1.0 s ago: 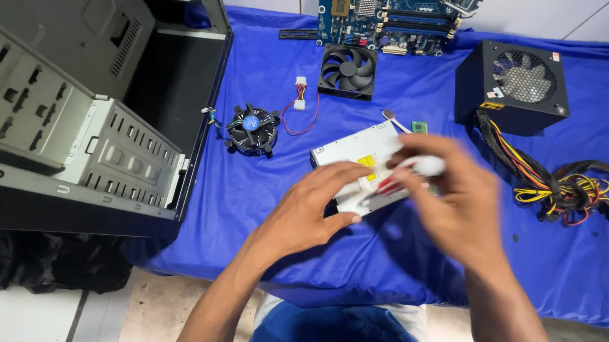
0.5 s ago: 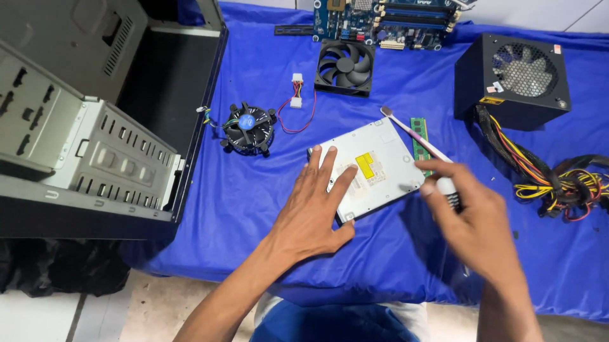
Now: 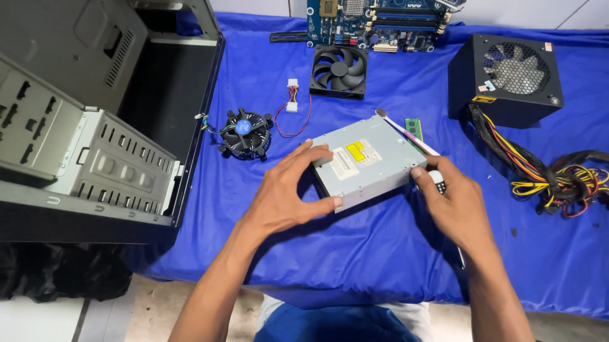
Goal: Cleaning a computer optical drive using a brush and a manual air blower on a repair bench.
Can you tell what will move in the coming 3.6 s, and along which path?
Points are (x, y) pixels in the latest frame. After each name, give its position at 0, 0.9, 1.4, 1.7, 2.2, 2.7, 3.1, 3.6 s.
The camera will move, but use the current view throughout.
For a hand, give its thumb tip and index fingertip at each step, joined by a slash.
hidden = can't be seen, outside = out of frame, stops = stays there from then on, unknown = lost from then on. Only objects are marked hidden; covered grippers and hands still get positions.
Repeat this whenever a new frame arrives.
silver optical drive with yellow label: (366, 162) (353, 150) (354, 147) (351, 152) (329, 156) stops
screwdriver with white-capped stars-and-stripes handle: (439, 187) (431, 167) (428, 163) (428, 173) (435, 196) (404, 214) (455, 203) (461, 198)
left hand: (339, 205)/(331, 156) (332, 190)/(314, 158) (331, 186)/(308, 157) (329, 187)/(311, 164) (272, 184)/(287, 161) (295, 175)/(282, 150) (298, 170)/(284, 146) (295, 172)/(285, 143)
right hand: (418, 172)/(419, 164) (405, 150)/(413, 164) (403, 146)/(414, 158) (401, 160)/(410, 170) (409, 194)/(409, 184) (382, 213)/(377, 180) (435, 203)/(435, 174) (448, 202)/(448, 175)

